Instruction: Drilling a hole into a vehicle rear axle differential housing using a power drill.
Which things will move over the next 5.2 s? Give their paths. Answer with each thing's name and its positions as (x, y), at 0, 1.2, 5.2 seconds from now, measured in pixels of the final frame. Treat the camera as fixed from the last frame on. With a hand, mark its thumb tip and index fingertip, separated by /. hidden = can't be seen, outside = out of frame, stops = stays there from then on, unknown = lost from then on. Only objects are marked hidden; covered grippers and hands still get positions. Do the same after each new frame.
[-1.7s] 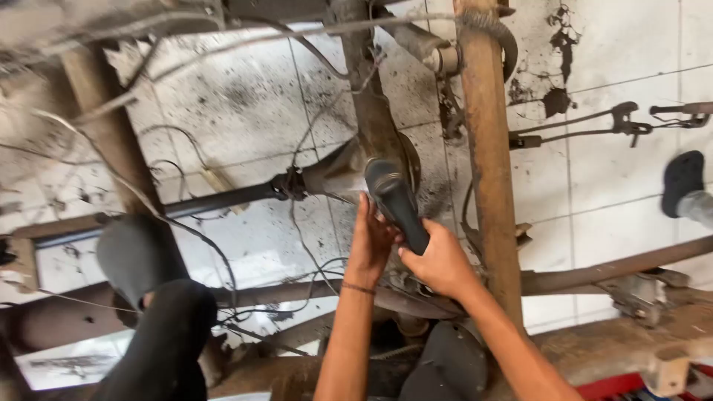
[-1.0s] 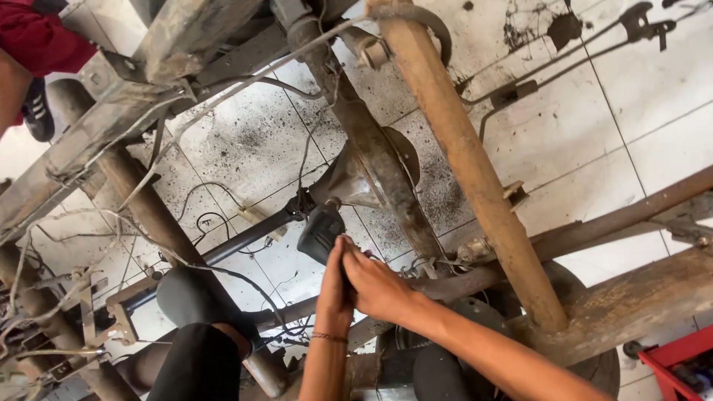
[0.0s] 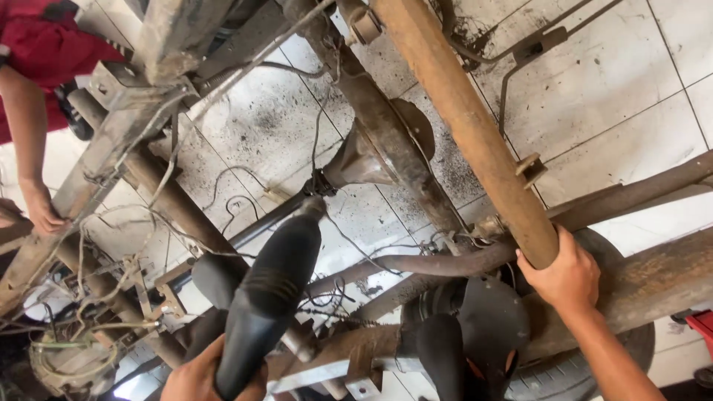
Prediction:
dark corded power drill: (273, 284) (240, 192) (415, 137)
left hand: (265, 368)/(255, 345) (209, 228)/(201, 215) (385, 120)/(394, 105)
right hand: (520, 248)/(553, 223) (533, 255)/(565, 237) unknown

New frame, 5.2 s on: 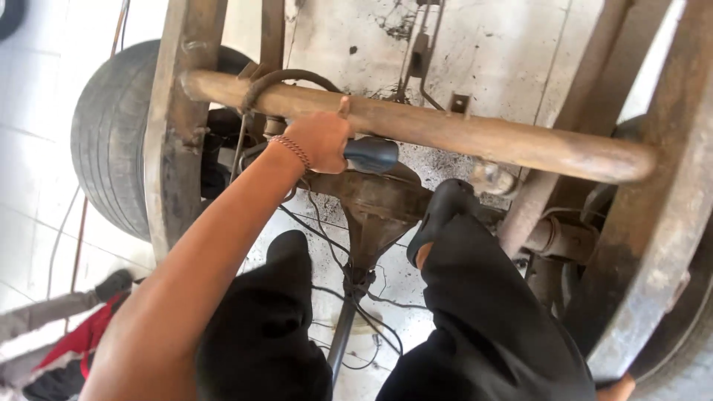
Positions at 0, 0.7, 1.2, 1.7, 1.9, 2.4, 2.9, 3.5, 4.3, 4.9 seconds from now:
dark corded power drill: (368, 154) (382, 152) (381, 147) (386, 129) (386, 129) (379, 153) (384, 143) (392, 141) (368, 158) (382, 252)
left hand: (332, 159)/(333, 147) (351, 158)/(347, 148) (355, 152)/(349, 139) (355, 146)/(353, 130) (354, 141)/(352, 128) (349, 156)/(346, 143) (357, 156)/(355, 139) (360, 154)/(355, 139) (345, 194)/(340, 187) (374, 315)/(368, 281)

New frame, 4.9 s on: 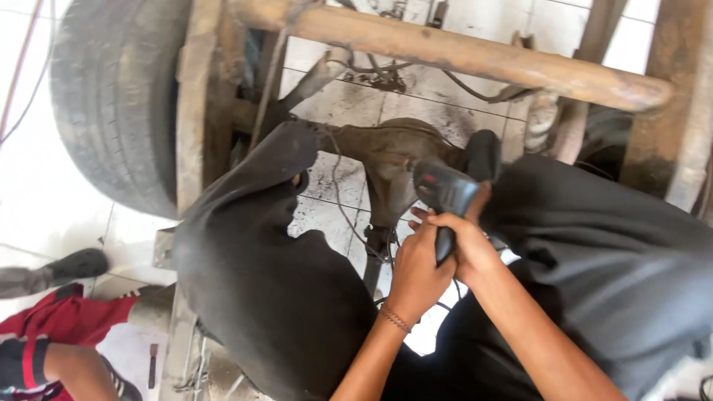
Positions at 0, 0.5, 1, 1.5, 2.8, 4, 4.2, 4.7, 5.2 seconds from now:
dark corded power drill: (444, 195) (500, 182) (532, 170) (514, 191) (383, 186) (386, 166) (378, 164) (381, 151) (381, 149)
left hand: (445, 250)/(436, 221) (455, 280)/(451, 258) (457, 290)/(452, 275) (467, 312)/(461, 296) (373, 168)/(389, 175) (375, 152)/(388, 155) (367, 148)/(382, 152) (366, 135)/(383, 139) (363, 133)/(381, 141)
right hand: (429, 218)/(418, 209) (490, 231)/(474, 200) (522, 230)/(507, 189) (509, 238)/(504, 201) (391, 219)/(392, 203) (395, 193)/(396, 172) (388, 189)/(390, 167) (387, 175)/(389, 162) (389, 175)/(389, 165)

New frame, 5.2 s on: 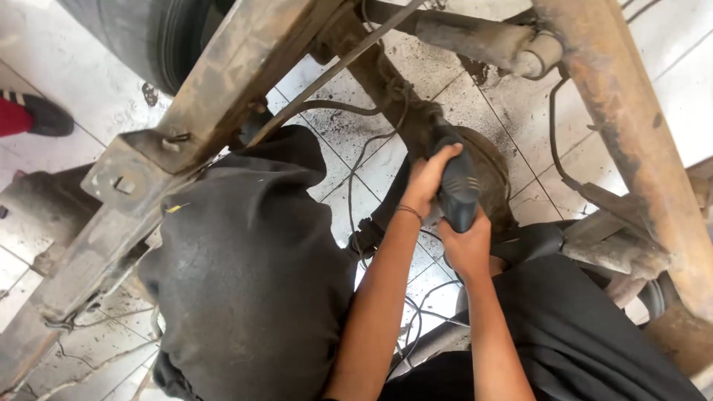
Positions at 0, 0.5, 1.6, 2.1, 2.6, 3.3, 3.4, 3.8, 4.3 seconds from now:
dark corded power drill: (456, 176) (458, 173) (453, 210) (432, 208) (464, 213) (475, 223) (476, 217) (447, 208) (447, 206)
left hand: (456, 143)/(454, 155) (461, 143)/(459, 162) (446, 178)/(451, 184) (423, 175)/(433, 177) (459, 188)/(465, 192) (469, 194)/(477, 201) (464, 187)/(473, 197) (430, 177)/(446, 193) (430, 177)/(443, 194)
right hand: (442, 218)/(450, 204) (442, 216)/(451, 202) (442, 254)/(450, 238) (432, 250)/(443, 230) (453, 263)/(461, 249) (470, 275)/(478, 263) (467, 271)/(474, 258) (442, 256)/(447, 238) (445, 256)/(450, 237)

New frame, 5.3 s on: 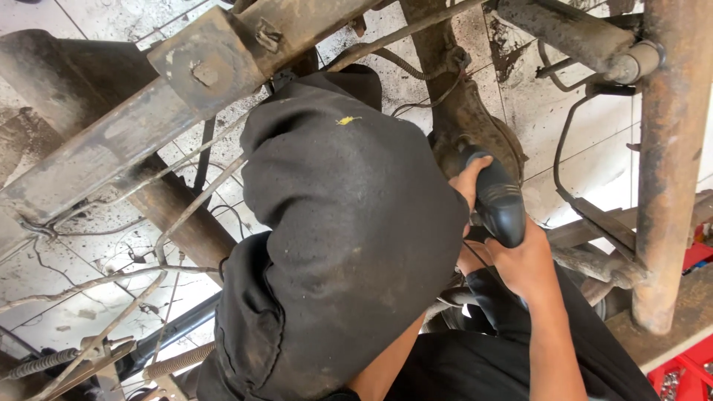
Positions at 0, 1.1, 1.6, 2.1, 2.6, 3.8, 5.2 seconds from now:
dark corded power drill: (495, 194) (484, 205) (437, 223) (443, 215) (438, 208) (442, 209) (474, 218)
left hand: (485, 157)/(474, 178) (481, 176)/(469, 188) (439, 195)/(434, 203) (445, 191)/(444, 196) (442, 181)/(442, 187) (447, 182)/(446, 190) (476, 181)/(474, 188)
right hand: (489, 242)/(494, 222) (479, 254)/(485, 231) (420, 266)/(427, 260) (428, 255)/(429, 257) (430, 251)/(430, 249) (430, 254)/(428, 252) (473, 265)/(467, 264)

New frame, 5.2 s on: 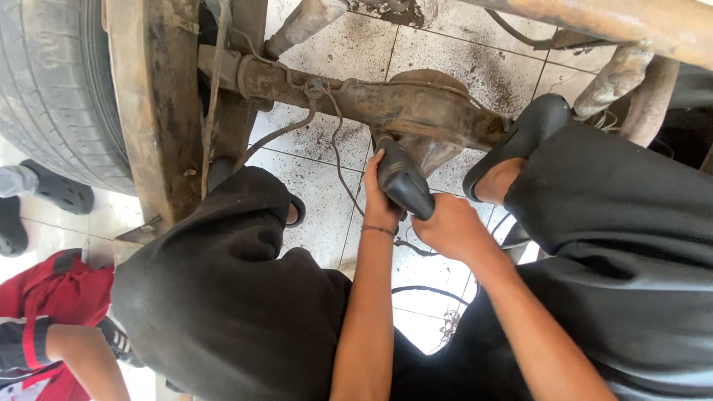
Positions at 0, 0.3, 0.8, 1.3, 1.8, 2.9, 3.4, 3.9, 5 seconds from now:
dark corded power drill: (402, 179) (431, 202) (402, 206) (389, 194) (389, 191) (385, 195) (398, 204) (396, 202) (396, 195)
left hand: (382, 152)/(398, 152) (403, 174)/(432, 172) (376, 175)/(409, 173) (364, 171)/(398, 166) (364, 173)/(391, 165) (361, 170)/(389, 165) (374, 178)/(395, 173) (373, 173)/(399, 168) (375, 169)/(404, 168)
right hand: (419, 220)/(427, 219) (448, 254)/(462, 241) (428, 254)/(440, 237) (422, 246)/(430, 227) (422, 247)/(428, 229) (416, 243)/(422, 229) (424, 251)/(434, 235) (424, 255)/(433, 237) (423, 249)/(432, 231)

